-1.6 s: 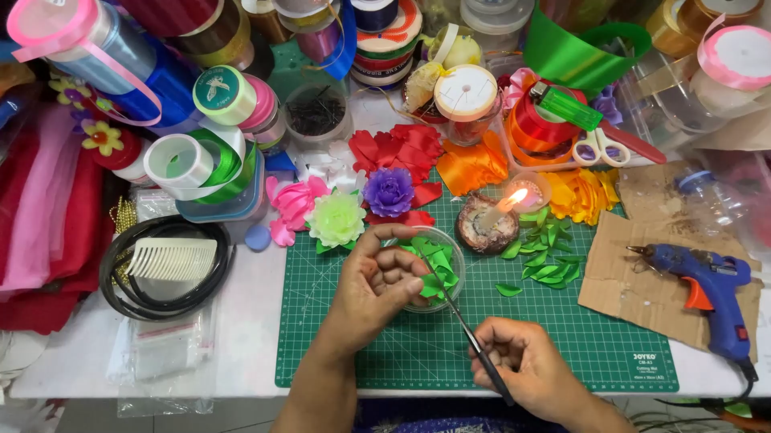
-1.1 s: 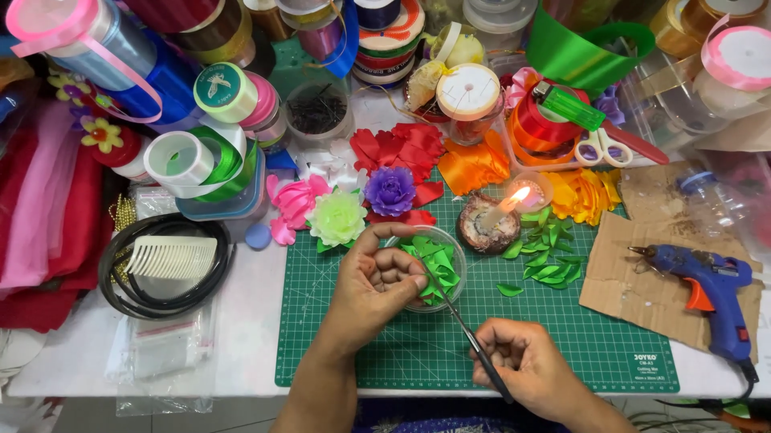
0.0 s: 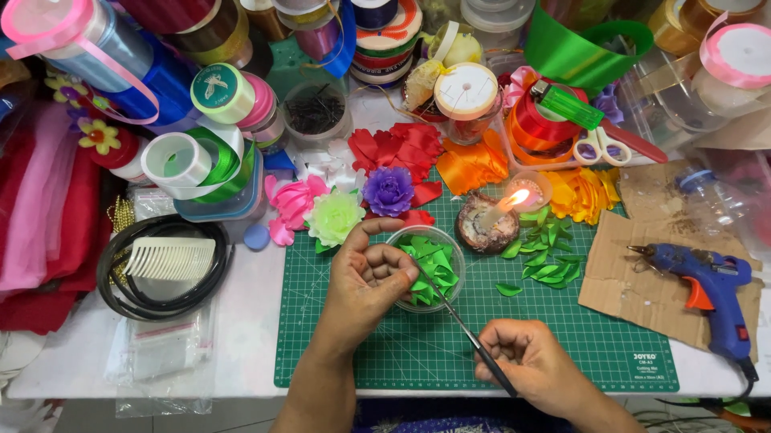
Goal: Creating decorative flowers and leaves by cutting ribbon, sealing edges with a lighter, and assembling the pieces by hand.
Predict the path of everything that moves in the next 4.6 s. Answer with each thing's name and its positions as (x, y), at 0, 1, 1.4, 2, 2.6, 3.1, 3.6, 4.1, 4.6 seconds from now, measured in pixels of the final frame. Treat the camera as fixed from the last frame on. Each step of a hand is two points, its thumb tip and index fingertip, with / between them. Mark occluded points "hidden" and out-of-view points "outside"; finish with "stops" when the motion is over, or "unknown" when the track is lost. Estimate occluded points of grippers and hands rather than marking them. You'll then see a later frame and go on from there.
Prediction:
small green ribbon leaf: (422, 280) (439, 303) (482, 324) (511, 282) (544, 221) (527, 201) (526, 201) (522, 204) (515, 209)
left hand: (415, 270)/(404, 226) (439, 292)/(436, 261) (486, 319)/(492, 286) (528, 292)/(518, 280) (505, 247)/(485, 214) (432, 206)/(420, 172) (438, 207)/(426, 175) stops
right hand: (470, 370)/(483, 366) (507, 343)/(516, 335) (520, 328)/(506, 289) (517, 283)/(513, 284) (543, 237)/(548, 229) (527, 205)/(523, 207) (523, 204)/(521, 206) (521, 209)/(528, 208) (514, 216)/(518, 216)

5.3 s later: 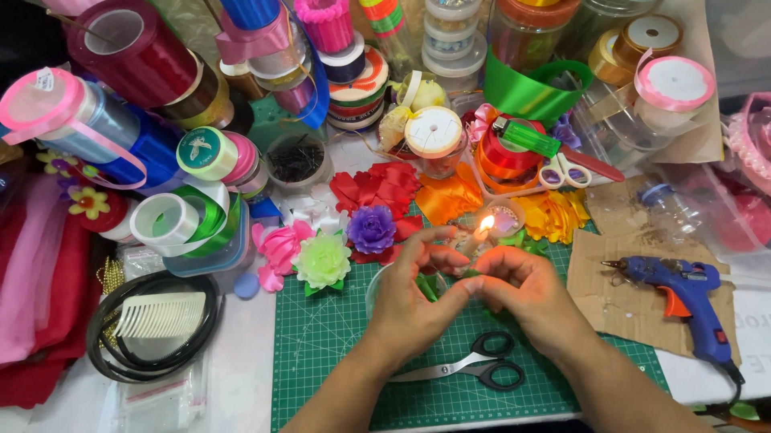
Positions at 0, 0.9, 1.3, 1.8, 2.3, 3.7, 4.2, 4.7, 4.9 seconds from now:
small green ribbon leaf: (470, 275) (477, 280) (489, 249) (485, 242) (490, 238) hidden hidden hidden hidden
left hand: (478, 283)/(458, 234) (468, 290)/(467, 246) (435, 257)/(402, 214) (440, 259)/(411, 218) (440, 260)/(412, 219) unknown
right hand: (467, 283)/(478, 279) (483, 284)/(479, 284) (497, 252)/(494, 254) (491, 247)/(486, 246) (498, 241)/(498, 242) (537, 288)/(535, 277) (538, 287)/(537, 276) (552, 275)/(548, 264) (551, 260)/(552, 258)

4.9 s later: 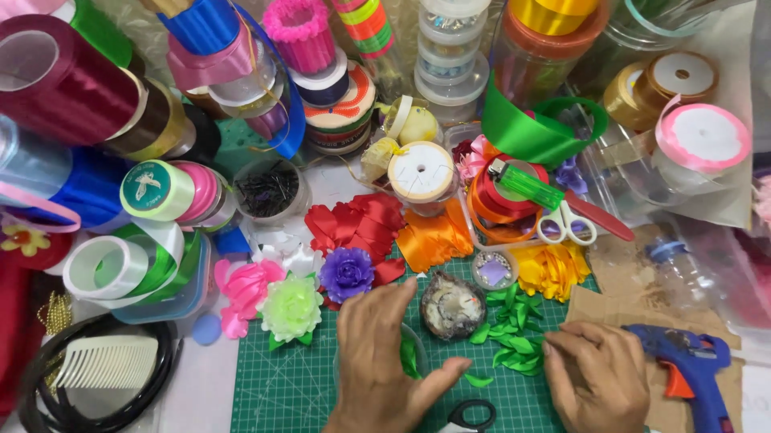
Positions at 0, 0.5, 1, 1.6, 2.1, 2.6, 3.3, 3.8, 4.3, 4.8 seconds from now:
candle in round wax-covered holder: (453, 307) (453, 307) (453, 306) (458, 303) (459, 301) (472, 321) (343, 238) (343, 171) (342, 177) (336, 191)
left hand: (469, 356)/(411, 287) (456, 345)/(418, 250) (463, 340)/(411, 252) (480, 345)/(431, 283) (482, 330)/(429, 295) (505, 370)/(447, 303) (377, 260)/(320, 234) (365, 186)/(305, 161) (364, 195)/(316, 167) (344, 221)/(317, 179)
right hand: (549, 337)/(550, 336) (560, 355)/(562, 353) (561, 354)/(563, 351) (562, 414)/(573, 411) outside outside/(557, 415) (533, 410)/(543, 380) outside/(544, 427) (535, 429)/(537, 408) outside/(544, 410)

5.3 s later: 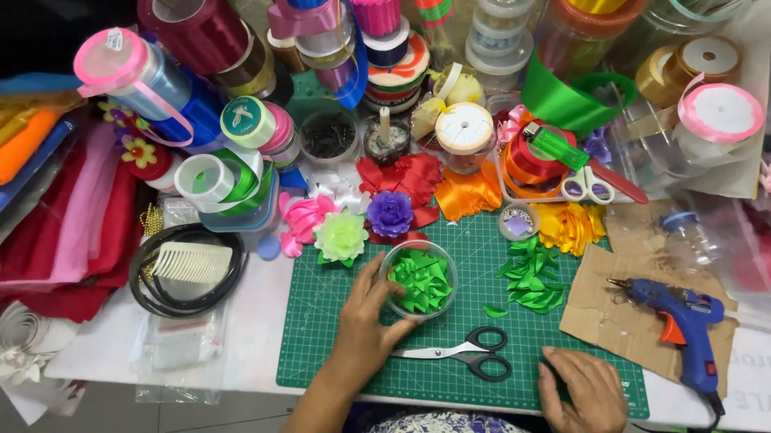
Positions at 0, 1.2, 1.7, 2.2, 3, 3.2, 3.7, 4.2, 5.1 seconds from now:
black-handled scissors: (458, 352) (458, 352) (458, 352) (458, 352) (393, 320) (388, 311) (378, 314) stops
clear tub of green ribbon pieces: (418, 280) hidden (75, 341) stops
clear plastic bottle top with blue neck: (687, 236) (687, 236) (687, 236) (669, 226) (613, 299) (476, 323) (460, 321) stops
right hand: (542, 362)/(546, 352) (546, 359)/(546, 348) (641, 358)/(652, 354) (654, 240)/(686, 222) (599, 316)/(624, 261) (469, 338)/(476, 292) (527, 349)/(505, 298) (534, 369)/(510, 325) (539, 363)/(527, 346)

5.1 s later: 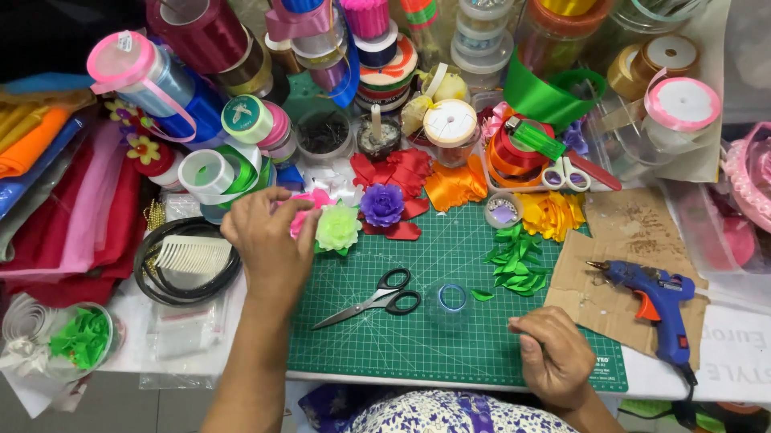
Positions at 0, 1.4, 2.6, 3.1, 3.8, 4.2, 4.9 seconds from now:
purple ribbon flower: (382, 204) (380, 167) outside stops
light green ribbon flower: (337, 227) (336, 228) (378, 200) (406, 185) (416, 185) (470, 70) outside
left hand: (322, 214)/(312, 210) (320, 238)/(294, 208) (356, 201)/(346, 165) (406, 197)/(417, 171) (381, 179)/(404, 175) (310, 200)/(343, 180) (250, 283)/(311, 258)
right hand: (523, 336)/(512, 322) (404, 171)/(404, 167) (421, 128)/(402, 114) (425, 175)/(400, 142) (440, 192)/(438, 198) (500, 86)/(500, 80) outside

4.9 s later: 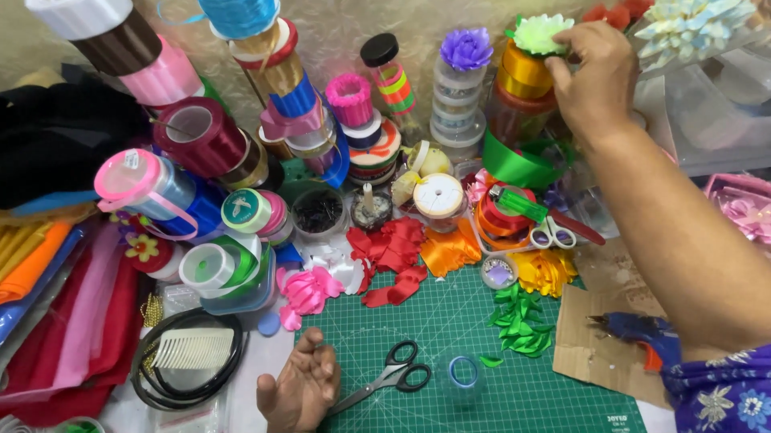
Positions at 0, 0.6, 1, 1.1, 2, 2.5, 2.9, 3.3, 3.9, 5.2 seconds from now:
red ribbon petal: (376, 297) (376, 297) (376, 297) (376, 297) (376, 297) (376, 297) (387, 292) (442, 315) (487, 326) (444, 278)
left hand: (260, 379)/(319, 341) (430, 416)/(419, 338) (469, 394)/(455, 330) (466, 388)/(450, 326) (481, 393)/(456, 329) (387, 296)/(383, 286) (399, 295)/(390, 294) (436, 327)/(428, 327) (479, 396)/(461, 317) (442, 286)/(435, 267)
right hand: (552, 60)/(555, 40) (593, 288)/(589, 244) (508, 405)/(496, 384) (502, 402)/(491, 383) (508, 366)/(493, 347) (510, 359)/(508, 350) (513, 359)/(513, 350) (528, 353)/(529, 347) (497, 327)/(495, 296) (447, 284)/(448, 283)

